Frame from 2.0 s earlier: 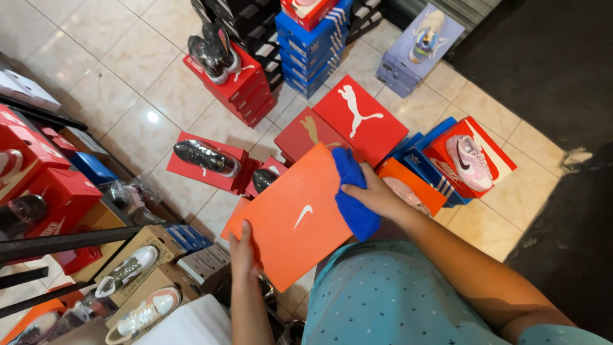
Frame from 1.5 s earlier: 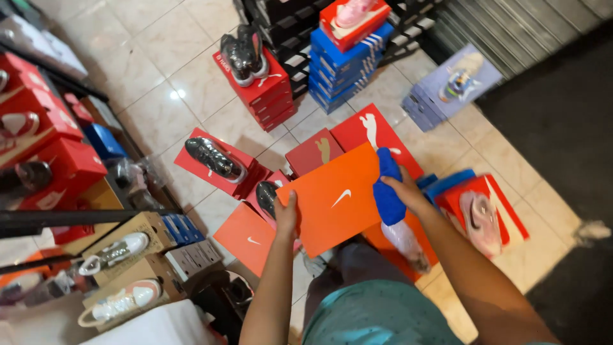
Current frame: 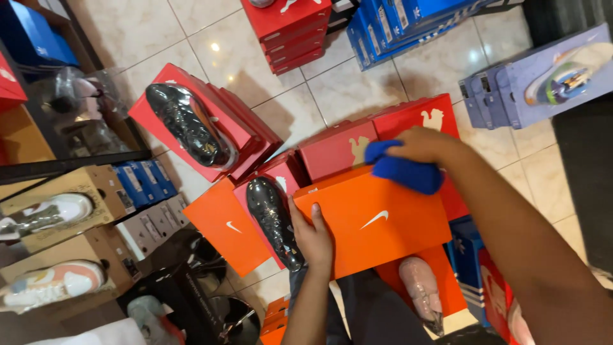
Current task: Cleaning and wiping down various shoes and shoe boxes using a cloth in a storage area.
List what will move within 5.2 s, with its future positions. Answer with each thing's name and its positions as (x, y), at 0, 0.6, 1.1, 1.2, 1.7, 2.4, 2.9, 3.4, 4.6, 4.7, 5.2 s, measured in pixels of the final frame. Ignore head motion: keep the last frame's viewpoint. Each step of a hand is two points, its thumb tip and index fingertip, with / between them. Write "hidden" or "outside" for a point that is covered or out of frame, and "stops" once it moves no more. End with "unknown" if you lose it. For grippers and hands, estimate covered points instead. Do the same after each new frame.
orange Nike shoe box: (372, 220) (373, 220) (373, 209) (365, 217) (367, 215) (387, 204) (371, 214) (373, 216) (389, 211) (387, 210) (380, 209)
blue cloth: (404, 170) (384, 178) (361, 221) (398, 189) (407, 190) (354, 211) (415, 173) (427, 175) (371, 227) (358, 205) (323, 195)
left hand: (315, 204)/(288, 194) (316, 205)/(290, 193) (303, 205)/(286, 188) (298, 205)/(287, 188) (306, 206)/(296, 187) (319, 213)/(291, 191) (311, 213)/(283, 200) (317, 212)/(290, 197) (356, 215)/(345, 202) (397, 238)/(392, 214) (321, 171)/(307, 155)
right hand: (380, 155)/(391, 154) (372, 164)/(375, 159) (359, 245)/(356, 209) (378, 210)/(382, 171) (394, 208)/(398, 172) (347, 226)/(354, 186) (415, 159)/(412, 150) (426, 164)/(418, 152) (390, 189)/(401, 156) (390, 187)/(400, 156) (385, 185)/(396, 157)

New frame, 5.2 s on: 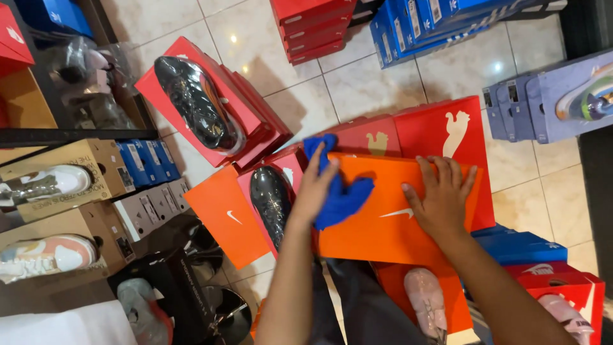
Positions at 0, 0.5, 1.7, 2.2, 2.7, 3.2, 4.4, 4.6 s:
orange Nike shoe box: (395, 211) (394, 215) (374, 195) (376, 191) (377, 186) (385, 179) (376, 179) (378, 179)
blue cloth: (335, 190) (330, 207) (331, 185) (341, 211) (356, 273) (370, 256) (402, 104) (387, 116)
left hand: (336, 163)/(321, 146) (325, 175)/(321, 157) (305, 172)/(294, 155) (318, 190)/(306, 171) (334, 266)/(339, 249) (346, 264)/(368, 245) (338, 193)/(311, 176) (345, 190)/(322, 179)
right hand: (403, 186)/(417, 157) (403, 186)/(417, 159) (396, 187)/(418, 164) (402, 183)/(423, 165) (407, 190)/(418, 174) (409, 204)/(415, 198) (375, 150)/(387, 110) (370, 114)/(387, 98)

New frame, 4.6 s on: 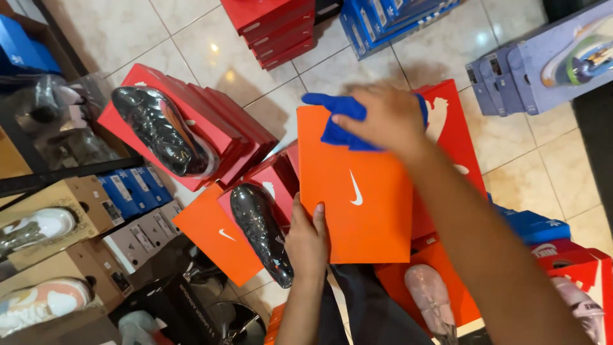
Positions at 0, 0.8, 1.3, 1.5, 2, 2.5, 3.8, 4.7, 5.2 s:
orange Nike shoe box: (355, 186) (360, 184) (307, 214) (289, 217) (269, 217) (279, 214) (283, 213) (355, 205) (341, 281)
blue cloth: (354, 120) (415, 212) (265, 259) (250, 162) (225, 190) (244, 241) (248, 239) (451, 271) (430, 260)
left hand: (322, 204)/(299, 193) (319, 203)/(300, 186) (205, 289)/(208, 228) (223, 279)/(194, 221) (203, 267)/(183, 218) (202, 264)/(187, 221) (207, 265)/(195, 224) (326, 214)/(301, 193) (295, 295)/(270, 258)
right hand: (336, 121)/(352, 101) (405, 216)/(417, 201) (273, 319)/(260, 284) (245, 215)/(248, 174) (229, 248)/(229, 214) (263, 266)/(241, 236) (275, 245)/(256, 230) (444, 238)/(429, 226) (436, 227)/(418, 206)

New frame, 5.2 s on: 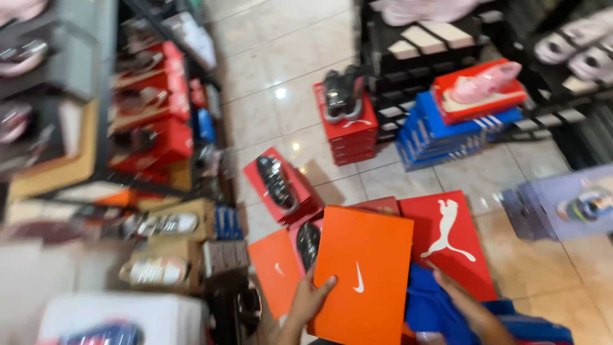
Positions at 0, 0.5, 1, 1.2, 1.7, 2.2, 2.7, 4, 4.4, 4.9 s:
orange Nike shoe box: (362, 274) (296, 341) outside outside outside outside outside outside stops
blue cloth: (433, 307) (379, 336) outside outside outside outside outside outside outside (274, 315)
left hand: (333, 280)/(321, 259) outside/(245, 332) outside outside outside outside outside outside outside (274, 294)/(284, 301)
right hand: (436, 276)/(429, 266) (349, 310)/(350, 302) outside outside outside outside outside outside outside/(310, 319) (266, 320)/(274, 291)

